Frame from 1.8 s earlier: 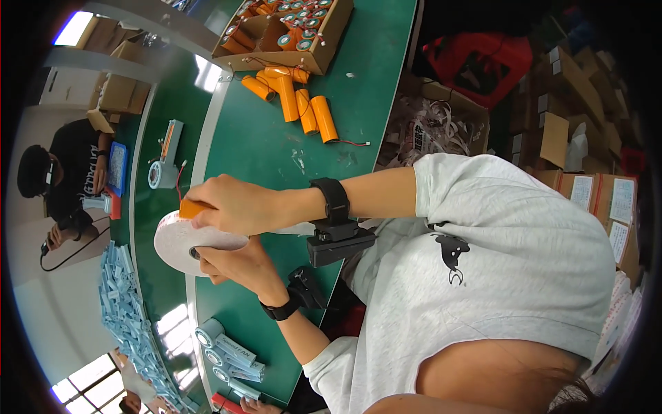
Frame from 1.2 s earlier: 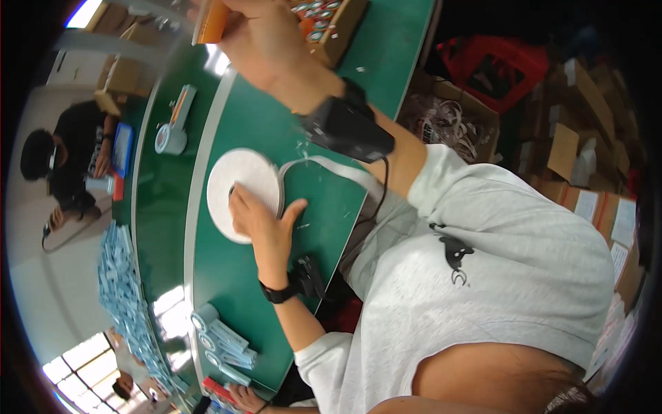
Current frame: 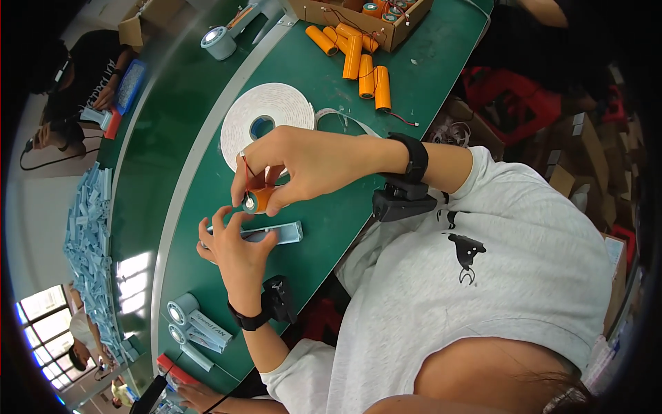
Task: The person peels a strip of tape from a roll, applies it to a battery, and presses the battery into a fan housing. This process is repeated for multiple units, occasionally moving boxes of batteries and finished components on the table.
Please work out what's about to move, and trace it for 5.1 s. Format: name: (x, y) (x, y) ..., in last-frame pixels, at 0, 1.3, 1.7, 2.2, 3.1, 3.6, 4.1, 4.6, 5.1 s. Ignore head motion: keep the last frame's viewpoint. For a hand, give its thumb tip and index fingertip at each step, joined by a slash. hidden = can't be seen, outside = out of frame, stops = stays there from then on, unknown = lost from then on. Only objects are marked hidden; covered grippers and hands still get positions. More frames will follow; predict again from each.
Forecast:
white foam tape roll: (266, 126) (266, 126) (266, 126) (266, 126) (253, 138) (182, 178) (172, 191) (189, 186) (190, 186)
orange battery with wires: (261, 200) hidden (300, 230) (205, 101) (235, 49) stops
orange battery with wires: (353, 58) (353, 58) (353, 58) (353, 58) (301, 87) (283, 152) (299, 73) (275, 102) (221, 127)
light blue fan housing: (261, 235) (280, 230) (281, 229) (179, 117) (248, 20) stops
left hand: (264, 234)/(243, 218) (236, 208)/(236, 197) (251, 231)/(229, 203) (165, 147)/(138, 119) (277, 175)/(238, 150) (234, 169)/(178, 184) (223, 175)/(163, 201) (245, 178)/(183, 192) (248, 178)/(190, 188)
right hand: (276, 208)/(248, 203) (288, 225)/(281, 220) (290, 227)/(276, 220) (255, 78)/(241, 57) (303, 98)/(298, 85) (268, 172)/(273, 165) (275, 74)/(273, 81) (257, 121)/(244, 97) (206, 155)/(204, 143)

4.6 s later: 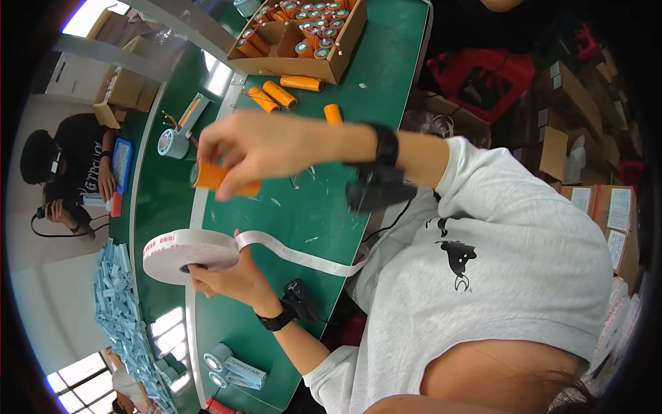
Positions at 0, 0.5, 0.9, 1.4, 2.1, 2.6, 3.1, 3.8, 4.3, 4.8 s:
white foam tape roll: (190, 256) (190, 256) (181, 243) (242, 202) stops
orange battery with wires: (225, 180) (197, 206) (204, 171) (204, 121) (247, 246) (263, 291) (236, 239) (209, 175) hidden hidden
orange battery with wires: (292, 143) (292, 143) (292, 143) (292, 143) (292, 143) (292, 143) (292, 143) (292, 143) (292, 143) (309, 149)
light blue fan housing: (236, 362) (236, 362) (236, 362) (236, 362) (251, 310) (263, 307) (247, 341) (182, 196) (184, 109) (222, 81)
light blue fan housing: hidden hidden hidden hidden (156, 253) (156, 253) (156, 253) (156, 253) (171, 220) (227, 308)
light blue fan housing: hidden hidden hidden hidden (147, 265) (147, 265) (147, 265) (147, 265) (154, 227) (214, 314)
left hand: (240, 235)/(188, 260) (242, 235)/(193, 256) (234, 216)/(188, 238) (222, 270)/(181, 243) (261, 323)/(227, 314) (278, 299)/(268, 297) (247, 307)/(243, 304) (190, 229)/(147, 202) (183, 242)/(159, 248) (247, 302)/(201, 312)
right hand: (224, 194)/(209, 173) (195, 228)/(192, 217) (185, 154)/(183, 160) (191, 107)/(178, 86) (257, 259)/(234, 253) (276, 294)/(259, 294) (278, 290)/(276, 288) (222, 186)/(219, 172) (206, 121)/(208, 117) (299, 144)/(293, 144)

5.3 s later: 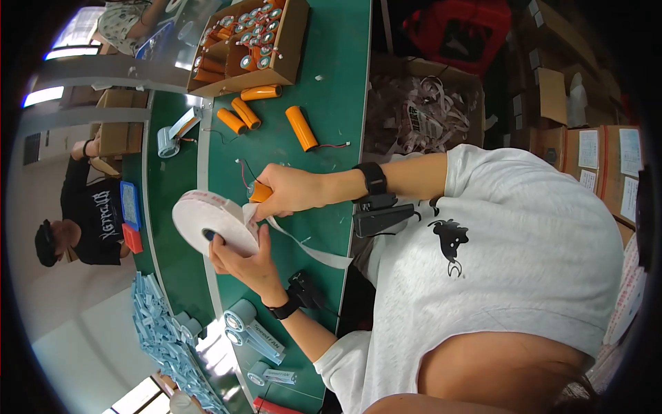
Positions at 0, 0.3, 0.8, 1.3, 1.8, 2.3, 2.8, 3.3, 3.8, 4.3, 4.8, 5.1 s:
white foam tape roll: (215, 225) (197, 281) (206, 261) (248, 225) stops
orange battery with wires: (262, 191) (271, 212) (196, 210) (166, 187) (244, 285) (268, 301) (283, 279) (295, 262) (255, 276) hidden hidden hidden
orange battery with wires: (232, 121) (232, 121) (232, 121) (232, 121) (232, 121) (232, 121) (232, 121) (232, 121) (232, 121) (232, 121) (232, 121) (243, 132)
light blue fan housing: (253, 327) (253, 327) (253, 327) (253, 327) (279, 300) (269, 295) (262, 303) (276, 289) (242, 298) (149, 146) (161, 148) (161, 148)
light blue fan housing: hidden hidden (177, 314) (177, 314) (177, 314) (177, 314) (177, 314) (177, 314) (177, 314) (175, 253) (205, 292) (262, 319)
light blue fan housing: hidden hidden (167, 309) (167, 309) (167, 309) (167, 309) (167, 309) (167, 309) (167, 309) (161, 249) (188, 298) (246, 334)
left hand: (264, 228)/(217, 229) (232, 252)/(194, 282) (242, 228)/(217, 257) (259, 262)/(213, 246) (270, 305)/(251, 301) (293, 291)/(284, 284) (268, 284)/(263, 282) (271, 287)/(265, 284) (253, 293)/(228, 286) (184, 267)/(157, 255) (220, 297)/(204, 304) (274, 315)/(240, 339)
right hand: (260, 227)/(268, 218) (282, 226)/(284, 214) (186, 224)/(188, 219) (151, 161)/(139, 163) (269, 284)/(243, 278) (294, 290)/(274, 294) (296, 270)/(285, 274) (308, 244)/(293, 269) (273, 269)/(257, 270) (168, 153)/(174, 156) (222, 124)/(219, 123) (229, 138)/(229, 135)

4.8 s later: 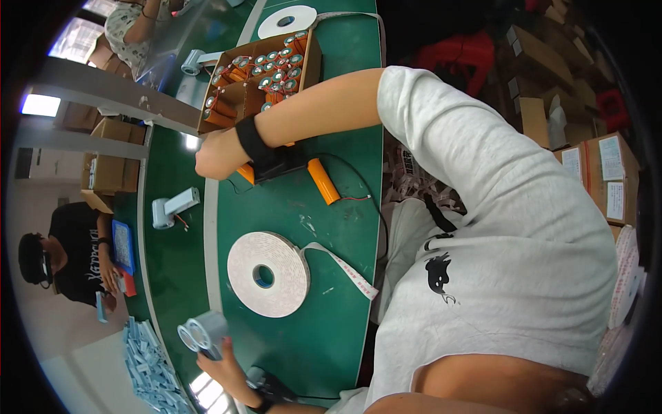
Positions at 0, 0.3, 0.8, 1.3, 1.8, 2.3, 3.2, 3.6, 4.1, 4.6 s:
white foam tape roll: (268, 274) (268, 274) (246, 275) (212, 335) (221, 312) (276, 262) stops
orange battery with wires: (246, 172) (255, 182) (269, 199) (274, 258) (218, 274) (195, 172) (286, 318) (306, 294) (310, 307) (318, 293)
light blue fan housing: (210, 334) (271, 358) (281, 368) (281, 368) (281, 368) (281, 368) (299, 336) (300, 343) (298, 347) (300, 339)
light blue fan housing: (193, 341) (257, 373) (271, 378) stops
left hand: (223, 338)/(206, 345) (279, 353)/(247, 377) (286, 266)/(240, 272) (245, 302)/(203, 323) (252, 276)/(231, 302) (310, 293)/(274, 267) (309, 332)/(292, 328) (302, 329)/(295, 330) (289, 328)/(285, 326) (289, 326)/(284, 323)
right hand: (221, 167)/(218, 165) (230, 183)/(229, 179) (259, 224)/(260, 222) (290, 286)/(292, 275) (200, 271)/(194, 270) (187, 152)/(173, 153) (303, 326)/(278, 332) (316, 314)/(304, 320) (318, 306)/(314, 306) (312, 296)/(303, 301)

